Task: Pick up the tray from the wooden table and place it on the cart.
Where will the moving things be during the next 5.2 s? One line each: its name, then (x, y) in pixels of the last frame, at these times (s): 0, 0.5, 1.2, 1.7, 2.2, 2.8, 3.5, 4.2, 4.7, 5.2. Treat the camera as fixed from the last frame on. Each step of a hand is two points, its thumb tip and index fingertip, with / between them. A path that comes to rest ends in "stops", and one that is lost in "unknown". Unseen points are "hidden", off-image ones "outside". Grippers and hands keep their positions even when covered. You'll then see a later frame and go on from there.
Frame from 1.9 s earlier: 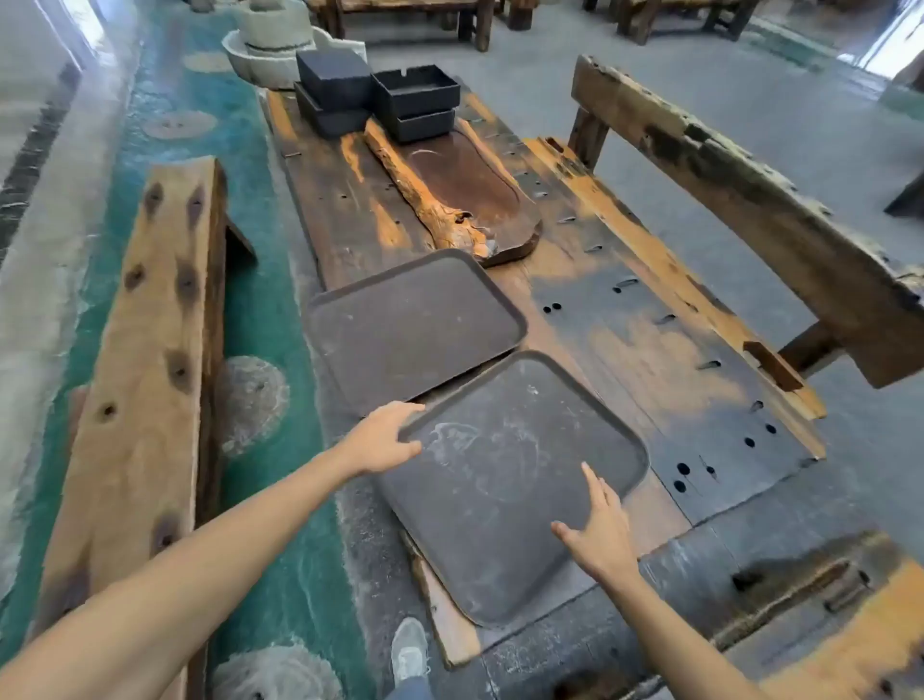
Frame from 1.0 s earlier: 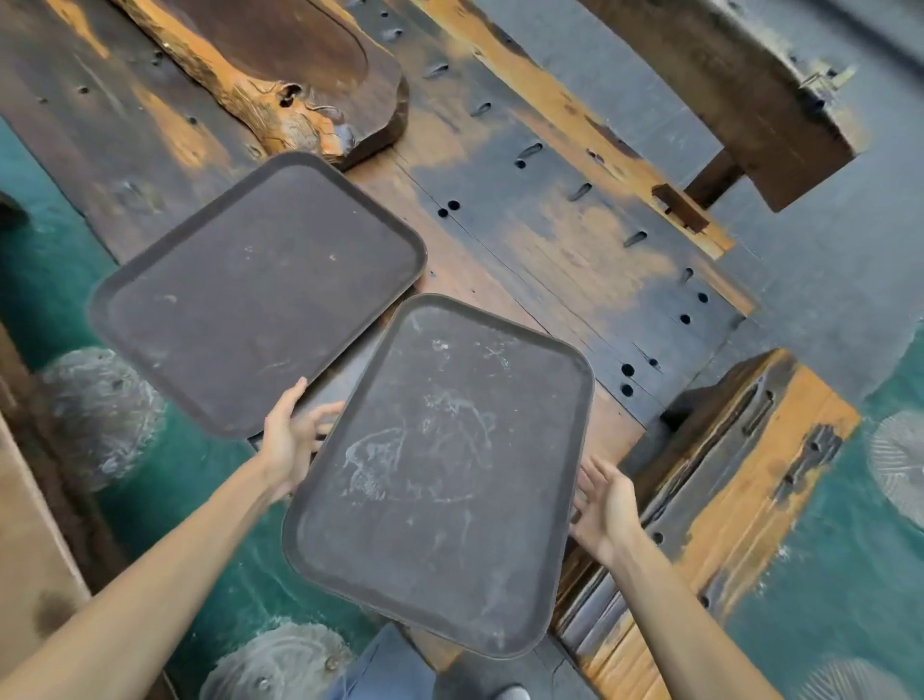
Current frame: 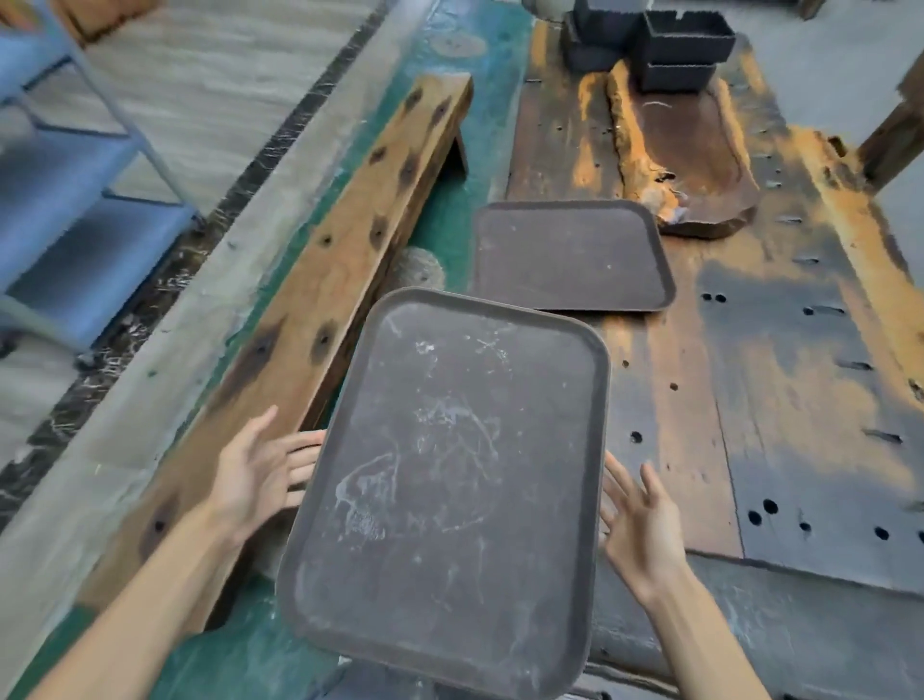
dark tray with white stains: (459, 476) (148, 607) outside outside outside outside outside outside outside outside
left hand: (281, 410)/(338, 438) outside outside outside outside outside outside outside outside outside
right hand: (637, 464)/(593, 453) (334, 478)/(299, 504) outside outside outside outside outside outside outside outside

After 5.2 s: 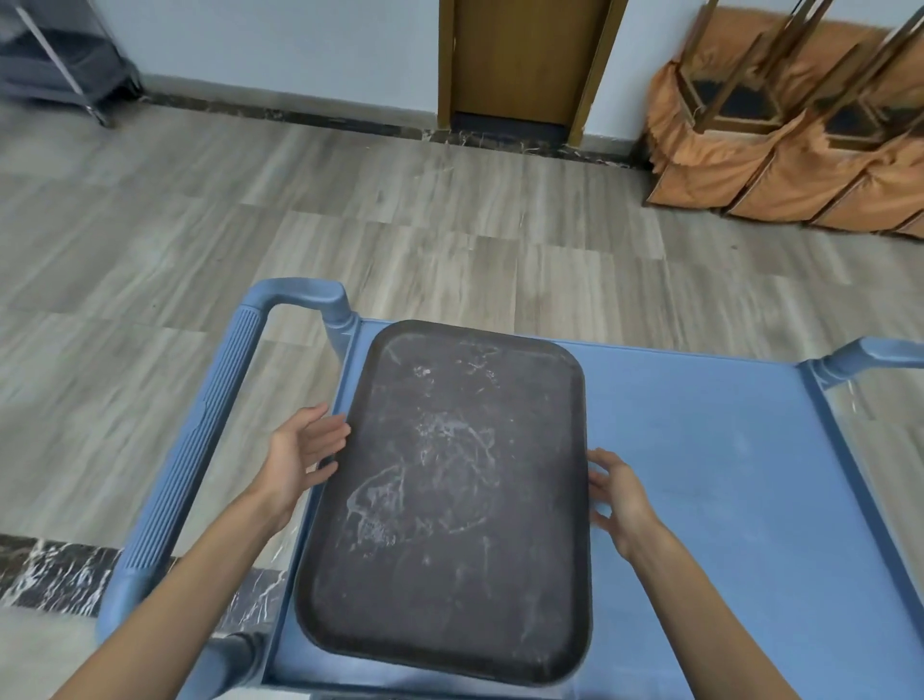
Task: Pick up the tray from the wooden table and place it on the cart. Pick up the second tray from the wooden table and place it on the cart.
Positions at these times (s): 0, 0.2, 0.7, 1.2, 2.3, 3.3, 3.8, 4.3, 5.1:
left hand: (326, 412)/(351, 422) (324, 407)/(360, 418) (331, 461)/(393, 491) outside unknown
right hand: (598, 461)/(574, 456) (612, 469)/(600, 461) (615, 648)/(594, 599) outside unknown

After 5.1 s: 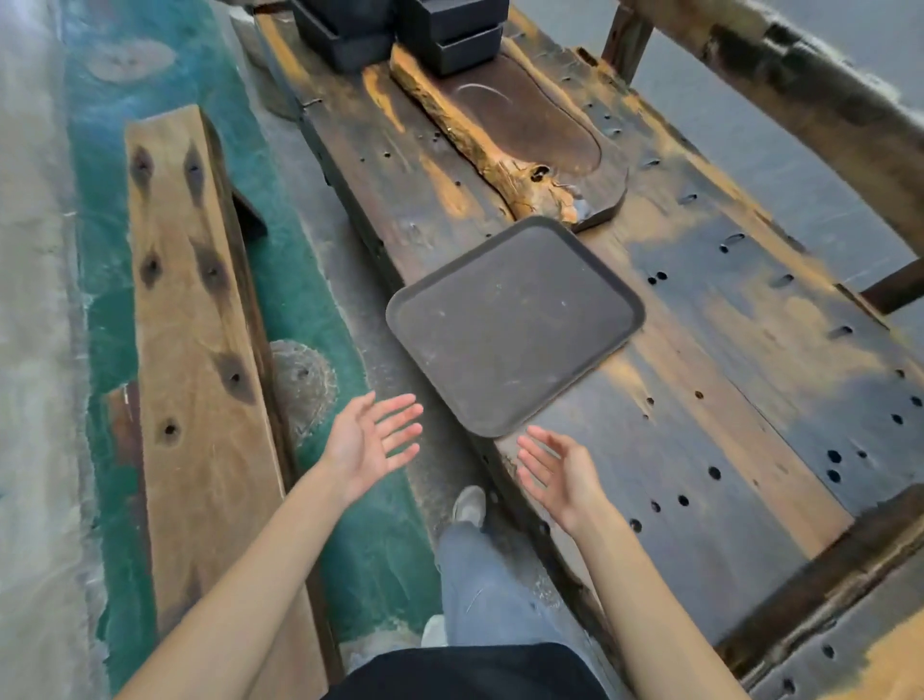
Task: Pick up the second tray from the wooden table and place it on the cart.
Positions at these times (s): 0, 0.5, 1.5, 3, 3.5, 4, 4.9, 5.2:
dark brown tray: (514, 323) (514, 323) (510, 299) (249, 335) outside outside outside hidden
left hand: (378, 398)/(416, 401) (429, 222)/(455, 246) (434, 252)/(461, 241) (108, 485)/(63, 410) outside unknown
right hand: (545, 441)/(525, 433) (594, 359)/(583, 355) (572, 359)/(594, 339) (402, 300)/(351, 241) (319, 571)/(220, 537) outside outside outside

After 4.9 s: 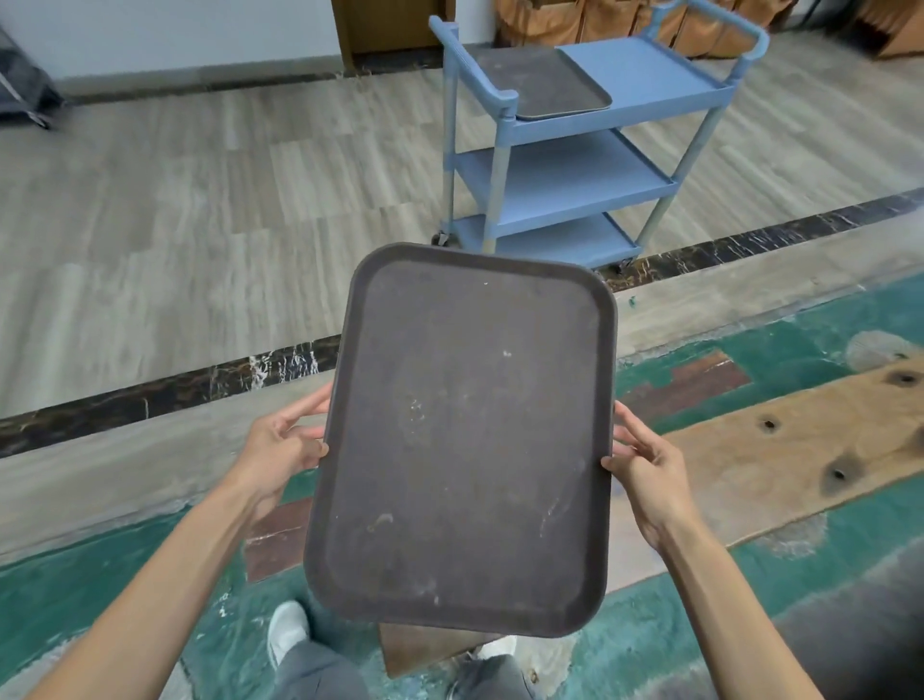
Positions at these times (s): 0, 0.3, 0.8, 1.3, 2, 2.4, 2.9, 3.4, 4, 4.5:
dark brown tray: (468, 433) (356, 401) (252, 325) (334, 261) (502, 152) (590, 109) (676, 92) (702, 55) (661, 39) (646, 59)
left hand: (317, 463)/(336, 393) (213, 419)/(239, 357) (120, 352)/(146, 291) (229, 259)/(255, 216) (412, 148)/(434, 115) (504, 112)/(526, 81) (593, 90)/(615, 67) (622, 64)/(641, 39) (601, 56)/(609, 39) (594, 75)/(592, 68)
right hand: (613, 476)/(611, 414) (504, 475)/(521, 412) (405, 406)/(421, 344) (452, 334)/(467, 282) (584, 232)/(605, 189) (658, 182)/(682, 146) (739, 149)/(759, 126) (771, 91)/(774, 69) (716, 45)/(703, 32) (689, 58)/(682, 52)

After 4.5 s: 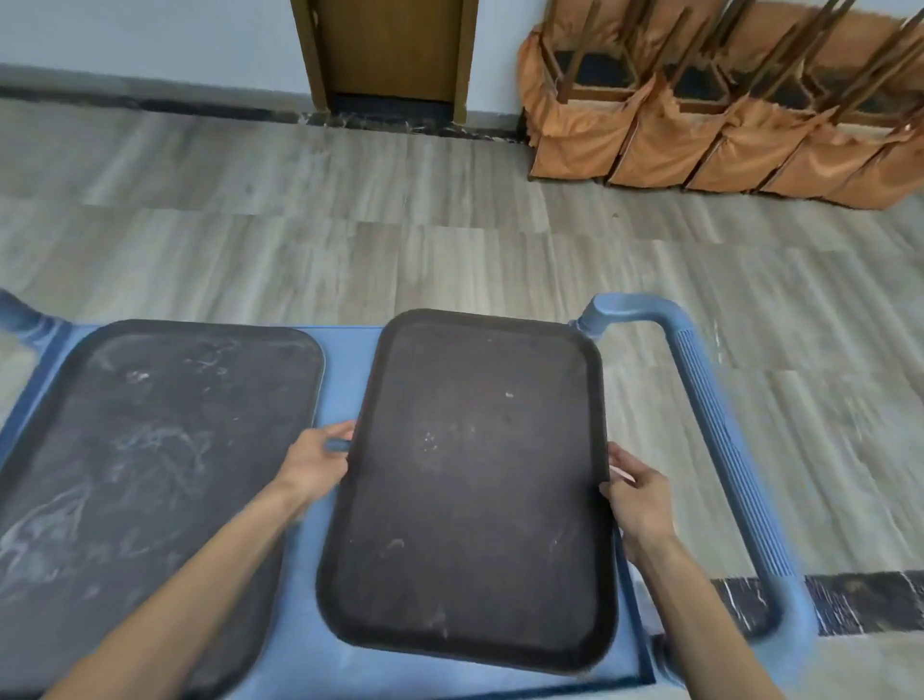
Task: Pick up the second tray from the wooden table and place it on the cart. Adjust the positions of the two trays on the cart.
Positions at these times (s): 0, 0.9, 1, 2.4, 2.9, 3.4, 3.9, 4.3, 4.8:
dark tray with white stains: (152, 491) (152, 491) (152, 491) (151, 508) (138, 527) (135, 524) (105, 525) (110, 525) (120, 517)
left hand: (341, 469)/(361, 432) (319, 458)/(308, 410) (291, 456)/(278, 405) outside outside outside outside outside outside
right hand: (606, 491)/(605, 449) (548, 435)/(567, 413) (508, 435)/(530, 409) (307, 495)/(314, 471) (298, 500)/(306, 474) (289, 512)/(298, 498) (271, 564)/(275, 537) (268, 584)/(284, 550) (275, 566)/(289, 542)

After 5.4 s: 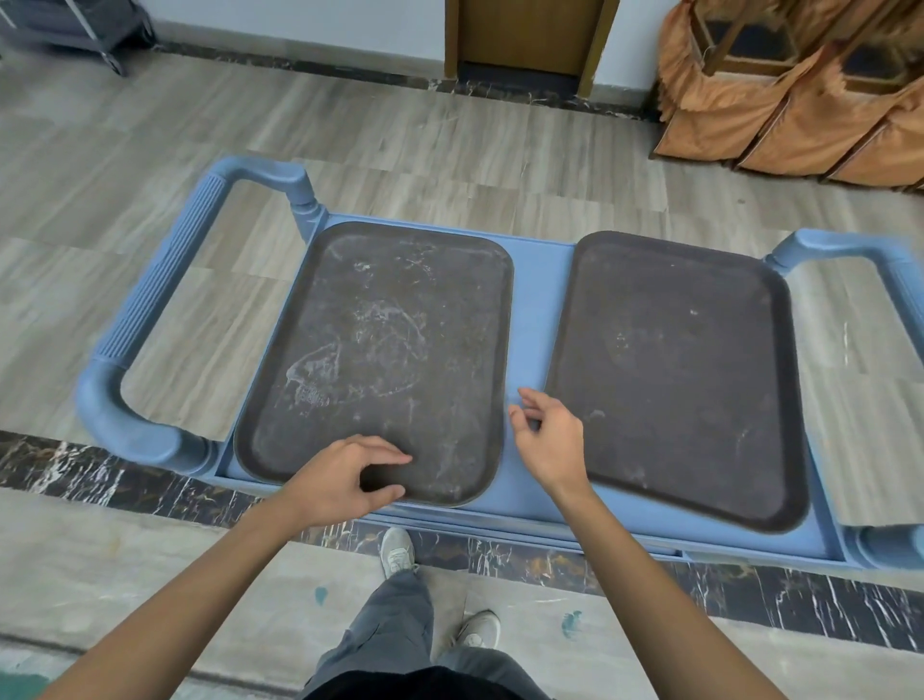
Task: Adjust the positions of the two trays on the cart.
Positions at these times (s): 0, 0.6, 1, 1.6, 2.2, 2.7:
dark brown tray: (679, 371) (679, 371) (669, 370) (659, 384) (652, 388) (666, 392)
left hand: (401, 489)/(411, 457) (575, 420)/(573, 370) (563, 361)/(560, 331) (544, 376)/(543, 340) (533, 400)/(534, 372) (583, 414)/(562, 361)
right hand: (516, 409)/(521, 393) (703, 432)/(723, 407) (792, 407)/(815, 381) (787, 408)/(785, 381) (778, 412)/(771, 386) (780, 393)/(789, 364)

